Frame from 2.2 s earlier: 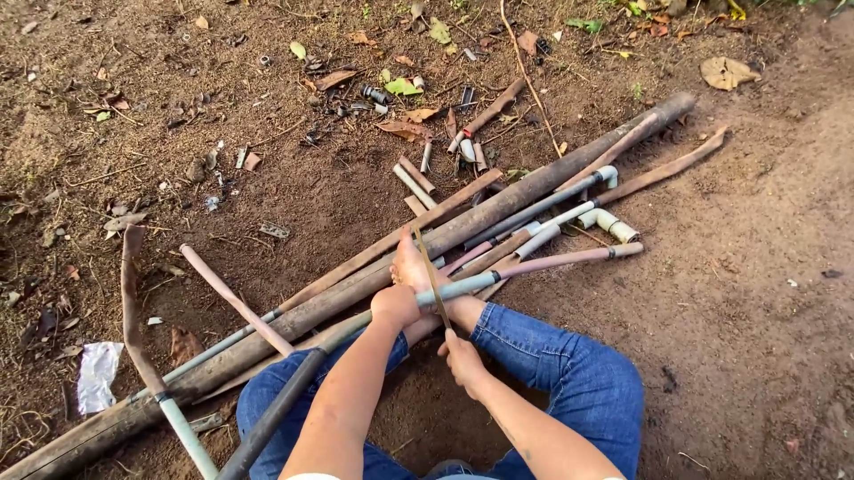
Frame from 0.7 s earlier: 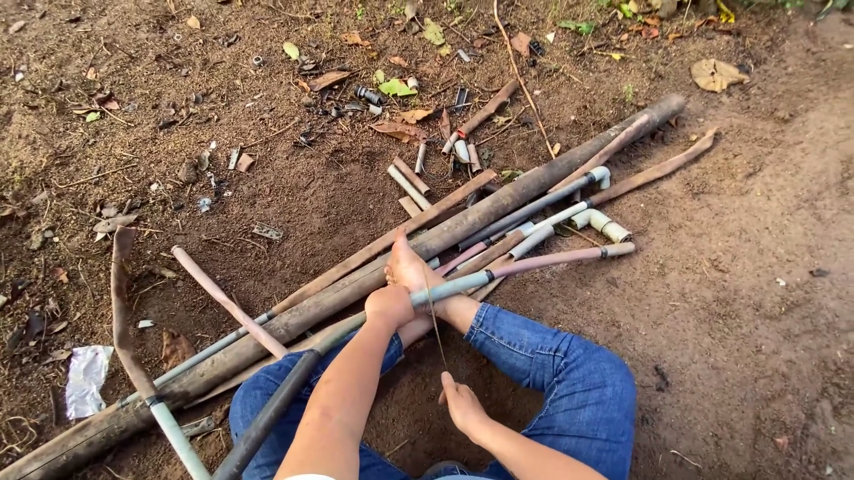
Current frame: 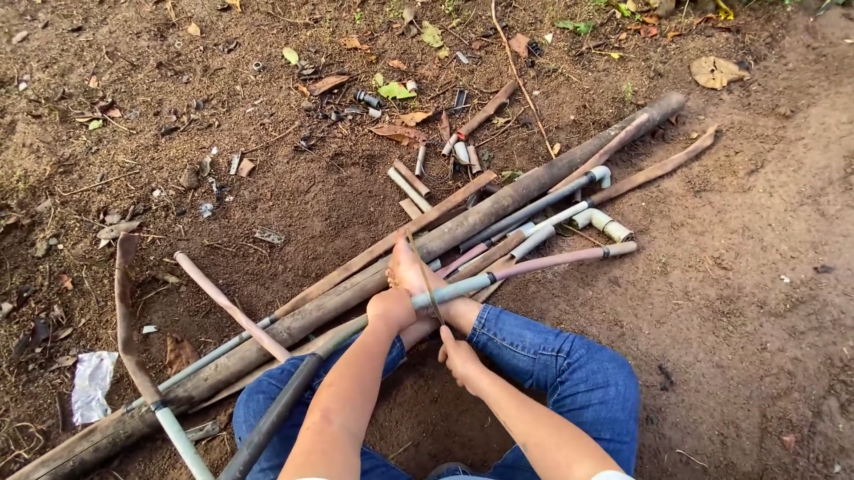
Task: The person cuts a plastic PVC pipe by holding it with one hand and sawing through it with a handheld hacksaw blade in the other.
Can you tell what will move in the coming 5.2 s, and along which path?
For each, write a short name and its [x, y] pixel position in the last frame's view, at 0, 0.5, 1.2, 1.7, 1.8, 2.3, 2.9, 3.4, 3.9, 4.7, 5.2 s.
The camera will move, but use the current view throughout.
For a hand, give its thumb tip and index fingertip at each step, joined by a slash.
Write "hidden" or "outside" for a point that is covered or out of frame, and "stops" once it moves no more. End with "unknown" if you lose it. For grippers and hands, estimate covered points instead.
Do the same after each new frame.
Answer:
hacksaw blade: [428, 285] [430, 291] [434, 307] [438, 323] [441, 331] [434, 303] [439, 313] [442, 322] [438, 306] [442, 317] [445, 335]
right hand: [446, 327]/[441, 364] [445, 333]/[444, 367] [449, 354]/[450, 390] [452, 374]/[451, 409] [457, 376]/[451, 413] [453, 350]/[448, 386] [456, 357]/[454, 394] [459, 371]/[456, 409] [454, 351]/[454, 388] [458, 363]/[457, 401] [455, 389]/[457, 414]

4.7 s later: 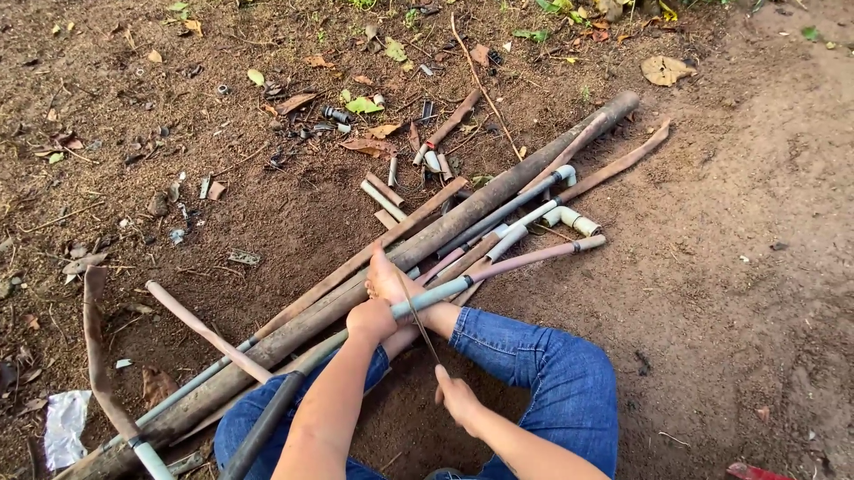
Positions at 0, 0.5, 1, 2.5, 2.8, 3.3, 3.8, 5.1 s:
hacksaw blade: [419, 323] [424, 341] [421, 325] [419, 339] [419, 337] [417, 325] stops
right hand: [438, 367]/[440, 406] [438, 393]/[441, 419] [432, 376]/[435, 395] [426, 396]/[427, 427] [425, 391]/[426, 426] [443, 371]/[428, 402] [449, 375]/[442, 409] [443, 375]/[437, 410]

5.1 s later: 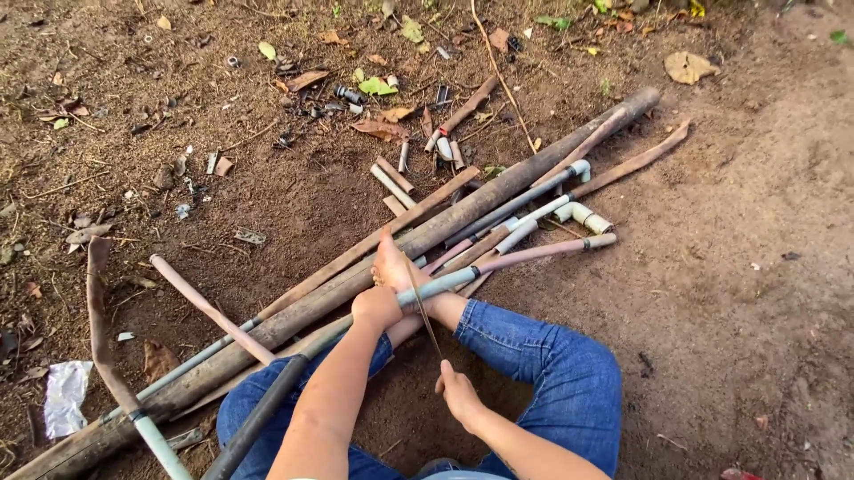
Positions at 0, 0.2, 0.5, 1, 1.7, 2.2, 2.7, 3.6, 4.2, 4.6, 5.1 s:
hacksaw blade: [423, 312] [423, 309] [428, 319] [420, 295] [425, 315] [419, 301] [427, 317] [425, 321] [417, 287] [426, 319] [427, 321]
right hand: [446, 361]/[438, 395] [447, 358]/[439, 392] [450, 368]/[440, 399] [444, 340]/[436, 374] [451, 362]/[442, 396] [445, 346]/[437, 381] [453, 366]/[445, 402] [448, 369]/[440, 406] [439, 330]/[431, 367] [448, 368]/[438, 403] [450, 364]/[442, 401]

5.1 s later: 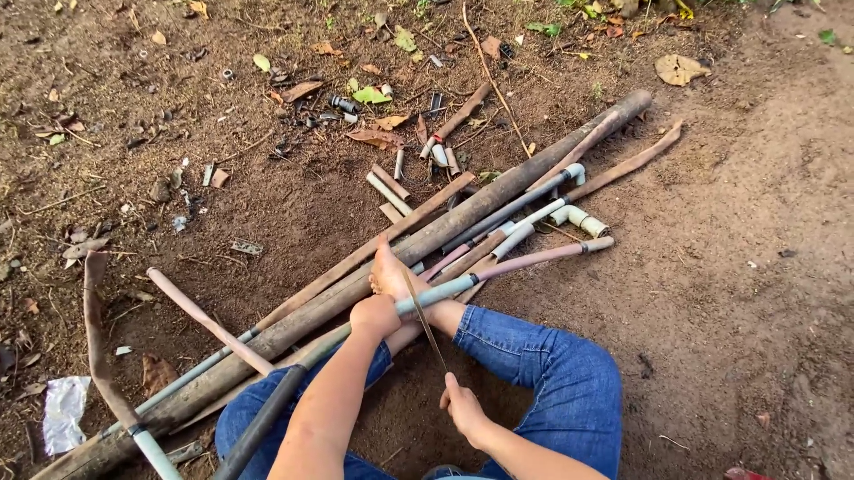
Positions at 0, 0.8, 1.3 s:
hacksaw blade: [426, 327] [415, 294] [428, 326]
right hand: [450, 370]/[443, 406] [438, 340]/[430, 373] [450, 375]/[444, 406]

